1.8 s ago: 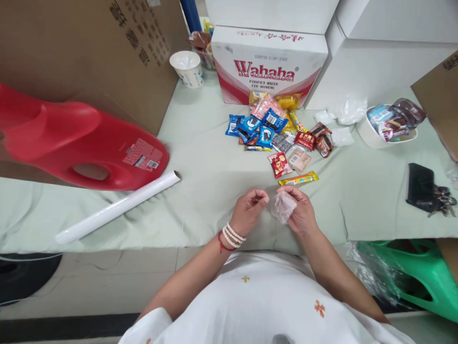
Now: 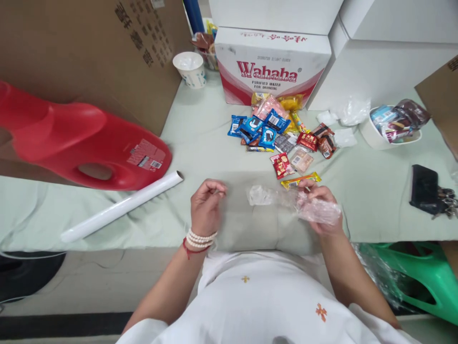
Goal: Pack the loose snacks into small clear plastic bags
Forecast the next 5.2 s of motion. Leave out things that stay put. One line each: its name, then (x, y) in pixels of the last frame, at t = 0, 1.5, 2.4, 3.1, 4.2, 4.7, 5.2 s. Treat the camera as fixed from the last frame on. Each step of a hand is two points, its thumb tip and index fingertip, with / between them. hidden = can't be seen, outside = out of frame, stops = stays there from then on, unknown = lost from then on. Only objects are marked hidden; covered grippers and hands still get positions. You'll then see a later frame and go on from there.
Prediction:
clear plastic bag: (297, 204) (278, 211) (274, 203) (269, 206) (265, 209) (257, 210) (258, 213)
left hand: (229, 196)/(228, 193) (282, 207)/(274, 207) (253, 202)/(249, 208) (255, 205)/(258, 206) (229, 220)/(229, 221) (232, 201)/(231, 203) (229, 190)/(232, 199)
right hand: (317, 201)/(311, 199) (285, 202)/(288, 210) (298, 204)/(300, 212) (273, 202)/(274, 206) (308, 182)/(295, 183) (265, 193)/(266, 196) (279, 187)/(280, 192)

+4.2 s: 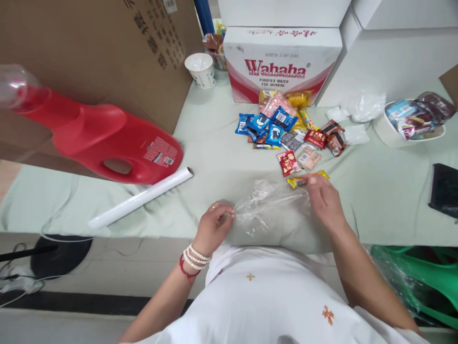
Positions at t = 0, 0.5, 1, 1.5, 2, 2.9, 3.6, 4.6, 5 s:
clear plastic bag: (270, 205) (263, 205) (264, 209) (257, 207) (254, 199) (256, 204) stops
long yellow-orange candy stick: (308, 179) (308, 179) (308, 179) (308, 179) (297, 181) (313, 121) (301, 111) (295, 103) (280, 126)
yellow snack stick: (307, 120) (307, 120) (307, 120) (307, 120) (307, 120) hidden (304, 132) (296, 113) (290, 126)
left hand: (235, 214)/(236, 216) (238, 196)/(238, 199) (236, 185)/(239, 195) (223, 188)/(220, 182) (230, 194)/(233, 176) (233, 202)/(234, 186) stops
right hand: (314, 178)/(302, 180) (271, 189)/(272, 193) (285, 184)/(286, 189) (292, 179)/(292, 185) (309, 188)/(307, 180) (318, 128)/(324, 124) (310, 139)/(301, 132) (302, 109)/(305, 103) (314, 117)/(317, 109)

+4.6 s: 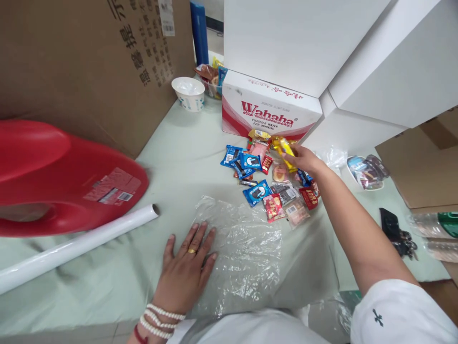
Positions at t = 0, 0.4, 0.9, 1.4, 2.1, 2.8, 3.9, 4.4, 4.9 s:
clear plastic bag: (240, 254) (240, 254) (240, 254) (234, 256) (233, 242) (235, 256) (243, 250) (265, 243) (346, 198)
yellow cake packet: hidden (296, 156) (227, 259) (233, 260) (233, 260) (233, 257) (238, 247) (265, 243) (346, 198)
long yellow-orange candy stick: (285, 150) (270, 166) stops
yellow snack stick: (284, 158) (278, 167) stops
left hand: (211, 254)/(217, 230) (213, 255)/(216, 230) (210, 257)/(215, 232) (189, 327)/(200, 303) (177, 244)/(180, 235) (186, 257)/(197, 248) (237, 248)/(222, 233) (261, 280)/(273, 268) (226, 268)/(231, 262)
right hand: (289, 154)/(290, 148) (297, 161)/(299, 153) (232, 270)/(226, 248) (273, 309)/(265, 303) (251, 215)/(252, 200) (245, 279)/(221, 272) (265, 254)/(263, 252) (282, 254)/(271, 241) (358, 196)/(359, 195)

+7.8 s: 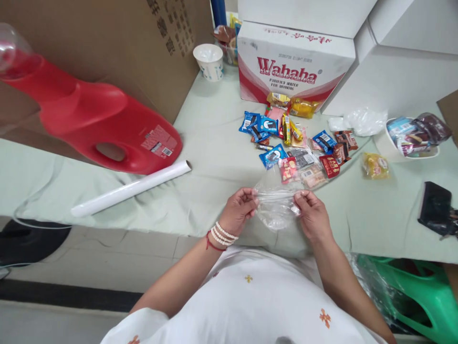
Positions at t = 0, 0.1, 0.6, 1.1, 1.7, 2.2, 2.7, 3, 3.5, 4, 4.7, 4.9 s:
clear plastic bag: (276, 199) (277, 201) (278, 201) (274, 207) (269, 205) (283, 214) (294, 220) (283, 211) (268, 199) (279, 199) (319, 193) (308, 199)
left hand: (262, 199)/(254, 194) (263, 204)/(257, 196) (261, 205)/(257, 204) (263, 207)/(257, 210) (250, 204)/(245, 205) (263, 205)/(270, 203) (297, 192)/(290, 193) (271, 184)/(264, 190) (247, 185)/(245, 187) (251, 213)/(257, 210) (261, 179)/(259, 183) (316, 222)/(299, 219)
right hand: (295, 194)/(297, 196) (297, 192)/(299, 195) (304, 196)/(305, 194) (276, 184)/(277, 186) (292, 181)/(291, 183) (292, 178)/(288, 178) (295, 196)/(294, 196) (315, 195)/(316, 197) (280, 206)/(280, 191) (306, 194)/(293, 189) (334, 181)/(334, 181) (326, 176)/(326, 179)

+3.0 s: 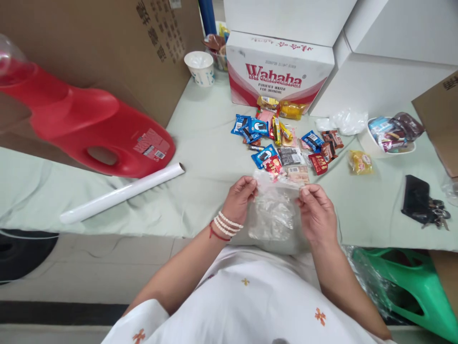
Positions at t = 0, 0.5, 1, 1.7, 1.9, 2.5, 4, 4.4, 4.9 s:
clear plastic bag: (273, 205) (259, 194) (268, 192) (305, 186) (295, 192) (260, 203) (257, 210) stops
long yellow-orange candy stick: (276, 131) (276, 131) (276, 131) (276, 131) (276, 131) (276, 131) (279, 125) (285, 112) (250, 144)
yellow snack stick: (286, 132) (286, 132) (286, 132) (286, 132) (286, 132) (286, 132) hidden (288, 109) (250, 147)
left hand: (260, 181)/(255, 188) (237, 182)/(236, 185) (241, 206)/(248, 205) (251, 176)/(249, 180) (302, 213)/(289, 213) (248, 158)/(243, 159) (235, 222)/(240, 202) (235, 221)/(240, 203) (231, 219)/(236, 202)
right hand: (302, 189)/(303, 192) (269, 201)/(270, 187) (291, 187)/(279, 183) (317, 174)/(317, 175) (309, 170)/(310, 173) (285, 174)/(294, 183) (280, 135)/(286, 129) (286, 125)/(292, 121) (259, 153)/(262, 144)

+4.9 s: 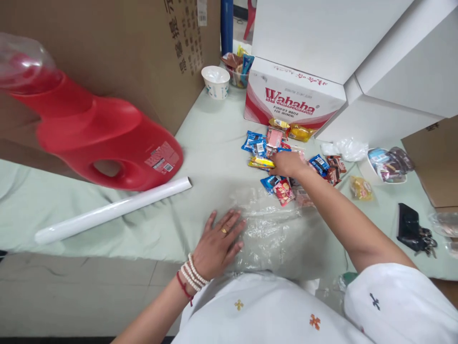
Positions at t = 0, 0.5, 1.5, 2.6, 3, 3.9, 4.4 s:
clear plastic bag: (263, 227) (263, 227) (263, 227) (263, 223) (263, 225) (259, 220) (251, 229)
long yellow-orange candy stick: (261, 162) (271, 215) (264, 231) (264, 231) (264, 231) (262, 229) (256, 229)
yellow snack stick: (260, 165) (269, 216) (256, 235) (260, 240) (260, 240) (260, 236) (253, 236)
left hand: (240, 242)/(247, 223) (241, 240)/(244, 216) (232, 242)/(240, 226) (229, 228)/(228, 232) (233, 217)/(230, 226) (238, 212)/(233, 190) (213, 226)/(217, 219)
right hand: (270, 173)/(272, 163) (283, 215)/(278, 208) (260, 238)/(258, 222) (299, 228)/(299, 233) (283, 258)/(277, 250) (270, 217)/(265, 222) (269, 250)/(256, 243)

